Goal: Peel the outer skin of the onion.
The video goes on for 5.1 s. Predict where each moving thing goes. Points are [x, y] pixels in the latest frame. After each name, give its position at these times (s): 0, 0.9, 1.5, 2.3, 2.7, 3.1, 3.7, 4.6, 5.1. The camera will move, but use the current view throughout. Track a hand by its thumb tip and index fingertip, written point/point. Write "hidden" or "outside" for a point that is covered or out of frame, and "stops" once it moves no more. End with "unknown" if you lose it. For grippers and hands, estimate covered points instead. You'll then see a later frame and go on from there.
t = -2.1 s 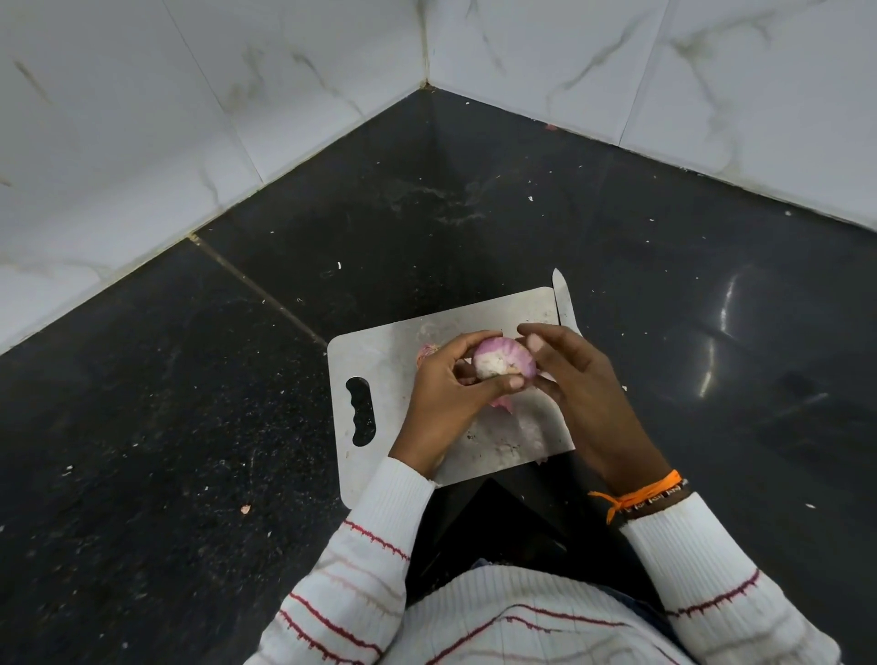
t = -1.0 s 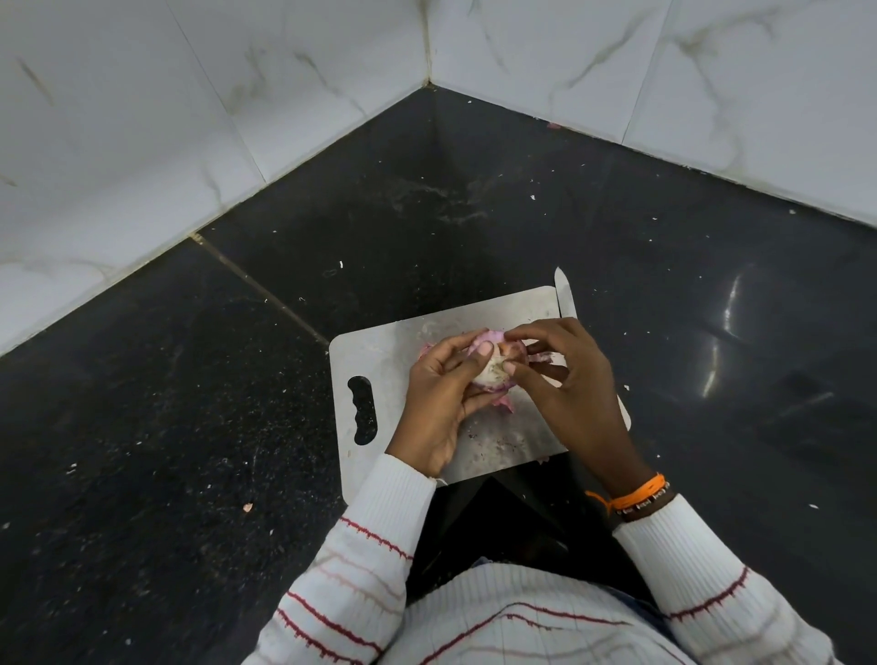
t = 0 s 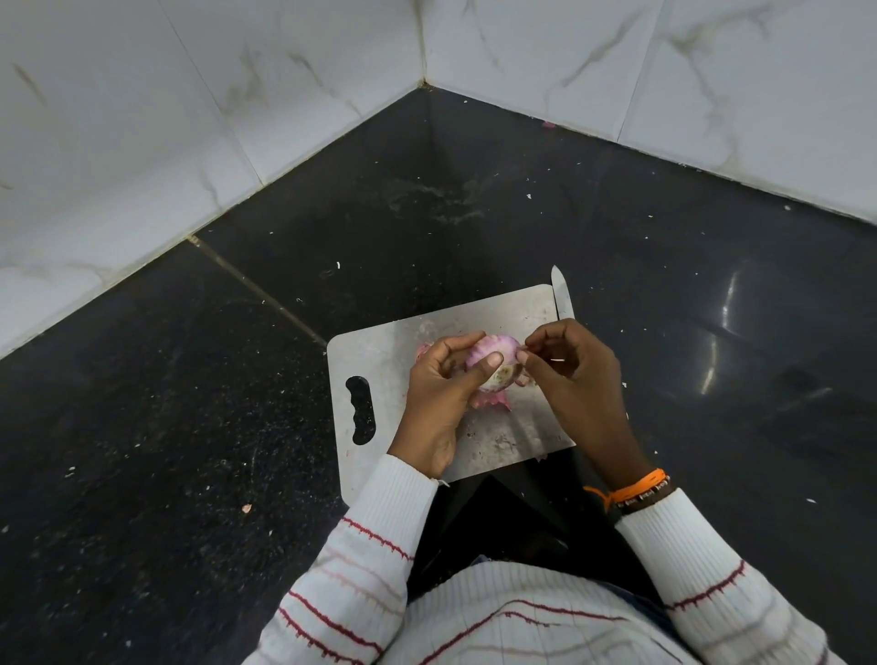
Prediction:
left hand: [496, 356]/[488, 335] [474, 348]/[484, 329] [492, 355]/[487, 337] [493, 357]/[489, 342] [496, 358]/[488, 341] [496, 356]/[494, 343] [491, 355]/[496, 346] [479, 351]/[495, 339] [480, 355]/[491, 330]
right hand: [517, 351]/[522, 343] [526, 352]/[513, 340] [519, 352]/[516, 346] [517, 354]/[512, 342] [520, 353]/[517, 347] [539, 347]/[538, 346] [528, 344]/[522, 343] [540, 348]/[535, 342] [509, 356]/[517, 340]

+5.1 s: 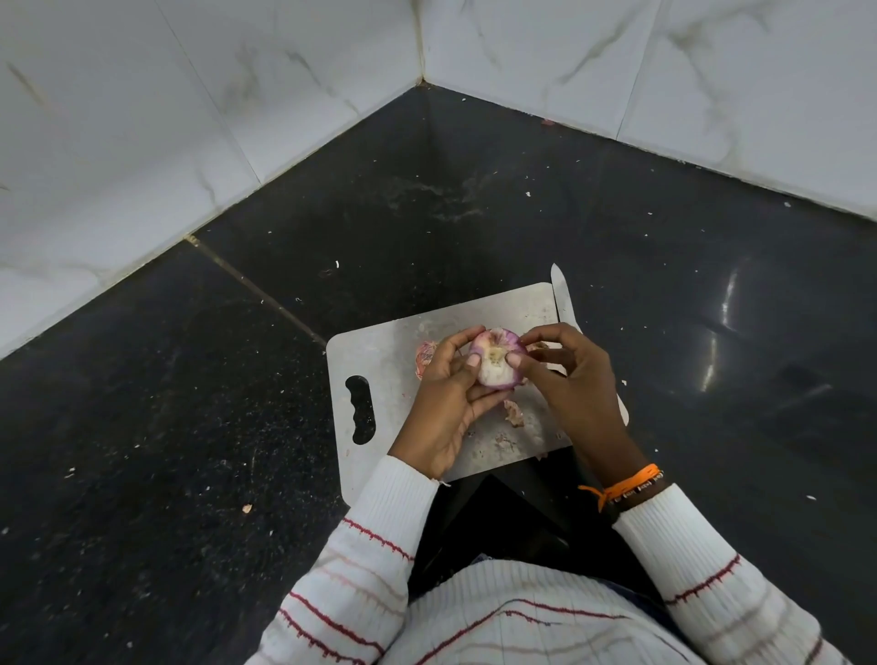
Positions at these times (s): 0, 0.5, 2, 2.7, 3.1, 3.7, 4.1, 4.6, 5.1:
left hand: [479, 354]/[490, 328] [490, 354]/[490, 332] [496, 352]/[491, 337] [457, 331]/[479, 345] [485, 352]/[498, 341] [483, 372]/[497, 334] [493, 368]/[501, 337] [490, 366]/[501, 335] [484, 365]/[496, 335]
right hand: [508, 354]/[516, 338] [514, 349]/[517, 334] [513, 353]/[506, 330] [502, 367]/[498, 337] [496, 376]/[494, 336] [503, 366]/[504, 328] [512, 354]/[503, 333] [513, 357]/[502, 338] [510, 357]/[503, 348]

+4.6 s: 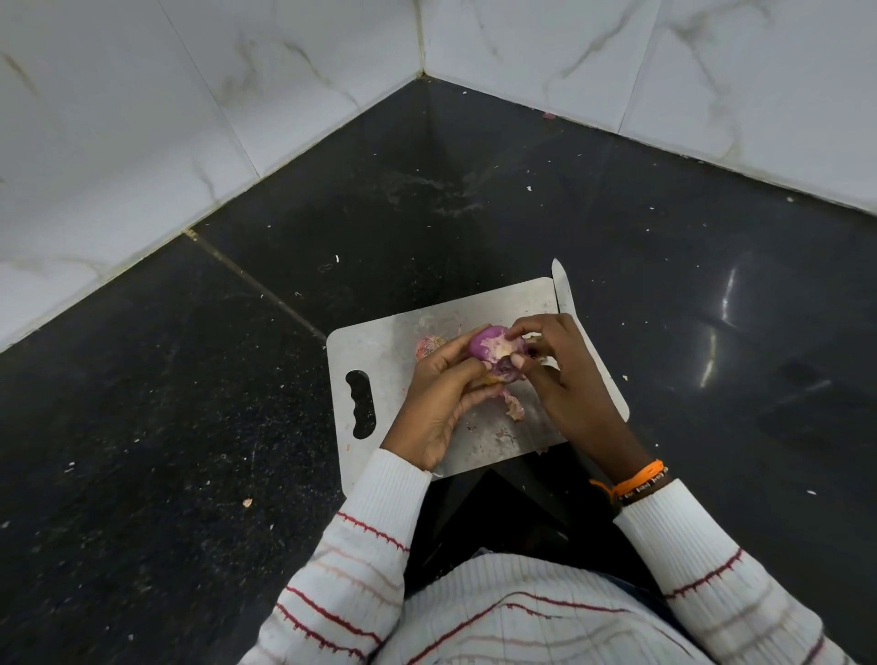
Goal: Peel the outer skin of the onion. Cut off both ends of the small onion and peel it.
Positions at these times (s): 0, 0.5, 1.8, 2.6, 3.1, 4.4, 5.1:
large purple onion: [497, 351] [492, 354] [499, 361] [498, 359] [514, 340] [532, 294] [532, 294]
small brownish onion: [429, 348] [429, 348] [429, 348] [429, 348] [429, 348] [411, 336] [464, 344]
black-handled knife: [563, 295] [563, 295] [563, 295] [563, 295] [563, 295] [563, 295] [567, 319]
left hand: [490, 361]/[502, 330] [485, 360]/[497, 330] [479, 345]/[495, 355] [478, 344]/[491, 349] [470, 348]/[493, 353] [414, 348]/[413, 317] [464, 356]/[465, 312]
right hand: [514, 352]/[503, 333] [511, 352]/[504, 343] [531, 340]/[520, 340] [527, 376]/[515, 328] [533, 326]/[503, 335] [485, 357]/[502, 318] [556, 352]/[578, 334]

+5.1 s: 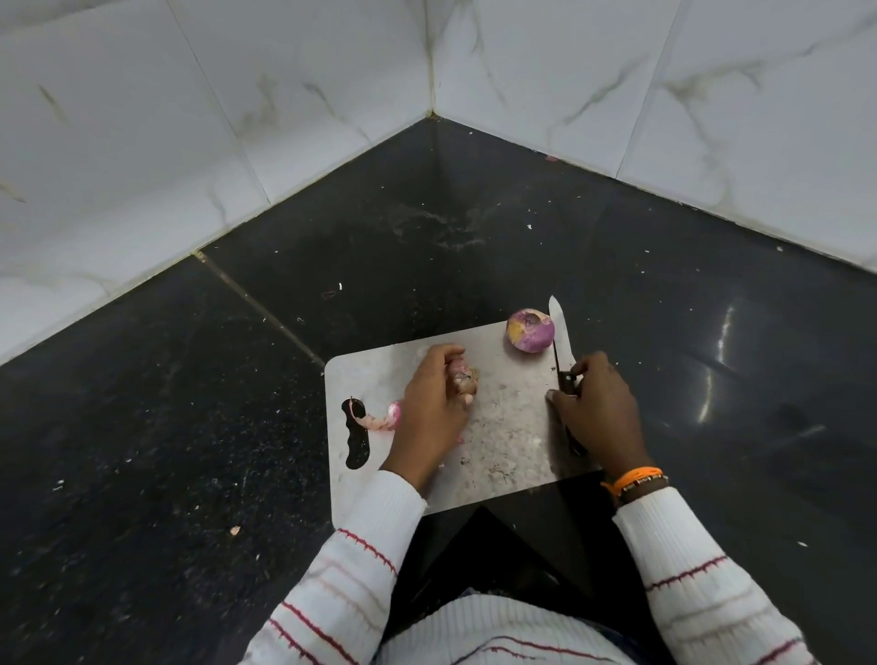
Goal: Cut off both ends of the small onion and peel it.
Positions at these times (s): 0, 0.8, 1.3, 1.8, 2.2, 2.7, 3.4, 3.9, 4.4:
small brownish onion: [462, 378] [462, 383] [465, 379] [473, 378] [478, 371] [477, 374] [475, 374] [472, 374] [465, 365]
black-handled knife: [563, 361] [493, 385] [504, 370] [506, 371] [516, 387] [515, 382] [497, 370] [495, 377] [503, 359]
left hand: [462, 389]/[464, 346] [470, 386]/[466, 359] [461, 394]/[471, 357] [485, 383]/[481, 352] [478, 374]/[478, 343] [477, 379]/[472, 346] [484, 374]/[472, 347] [479, 377]/[467, 353] [458, 372]/[465, 340]
right hand: [552, 389]/[574, 373] [501, 410]/[493, 403] [508, 398]/[503, 394] [518, 398]/[500, 402] [533, 385]/[491, 396] [527, 398]/[500, 407] [512, 419]/[509, 416] [506, 441]/[503, 431] [505, 392]/[507, 407]

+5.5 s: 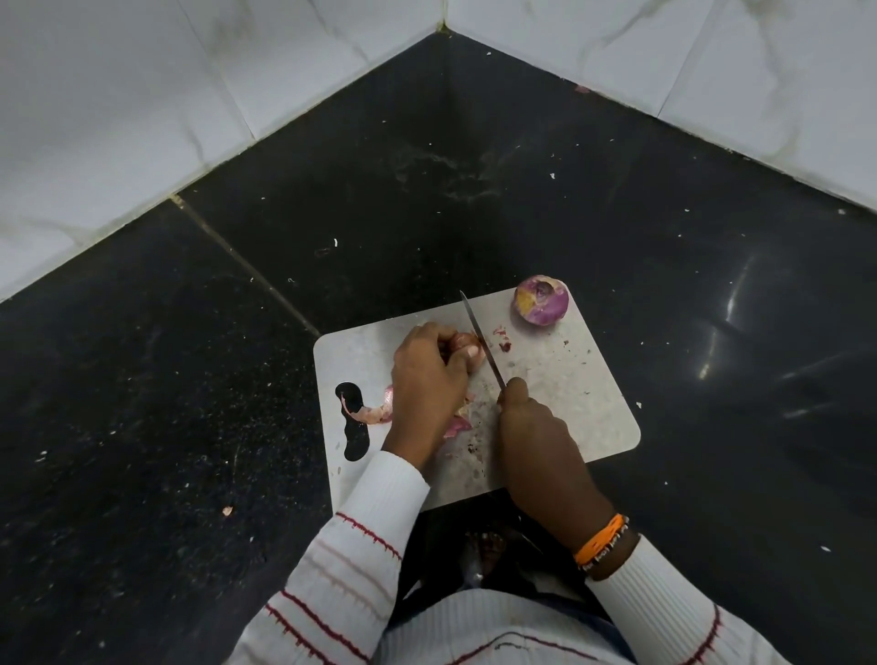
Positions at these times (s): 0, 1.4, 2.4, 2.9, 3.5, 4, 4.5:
black-handled knife: [488, 354] [474, 346] [461, 339] [504, 315] [531, 319] [513, 332] [523, 324]
left hand: [470, 340]/[460, 332] [452, 346]/[452, 318] [447, 351]/[450, 326] [472, 355]/[459, 313] [484, 371]/[482, 323] [466, 330]/[458, 339] [480, 360]/[476, 330]
right hand: [495, 416]/[494, 400] [477, 393]/[479, 379] [480, 399]/[481, 375] [492, 348]/[492, 340] [511, 335]/[504, 327] [479, 355]/[482, 328] [500, 339]/[496, 327]

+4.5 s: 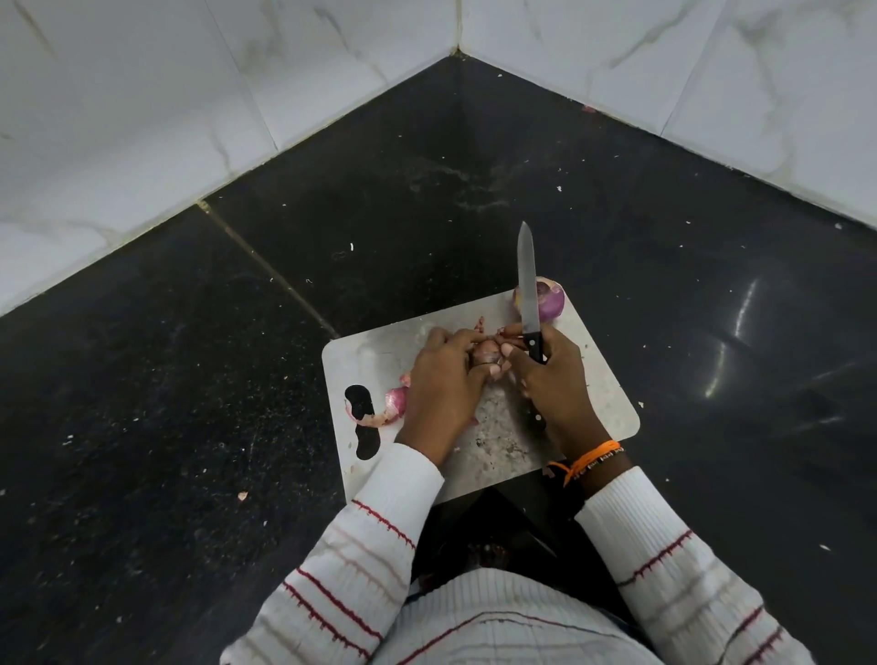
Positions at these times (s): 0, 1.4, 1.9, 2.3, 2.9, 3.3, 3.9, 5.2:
small brownish onion: [485, 355] [484, 356] [482, 358] [483, 356] [490, 363] [481, 342] [468, 330] [459, 338]
black-handled knife: [532, 324] [500, 352] [497, 348] [494, 344] [503, 355] [507, 361] [514, 303] [515, 353]
left hand: [489, 358]/[486, 330] [486, 357]/[488, 333] [478, 354]/[485, 338] [481, 356]/[488, 338] [498, 367]/[492, 334] [493, 357]/[488, 317] [455, 328]/[471, 322] [445, 323]/[462, 327]
right hand: [509, 338]/[505, 326] [508, 406]/[512, 376] [509, 392]/[509, 369] [507, 393]/[508, 370] [506, 391]/[517, 354] [504, 394]/[518, 353] [514, 347]/[510, 354] [537, 380]/[538, 352]

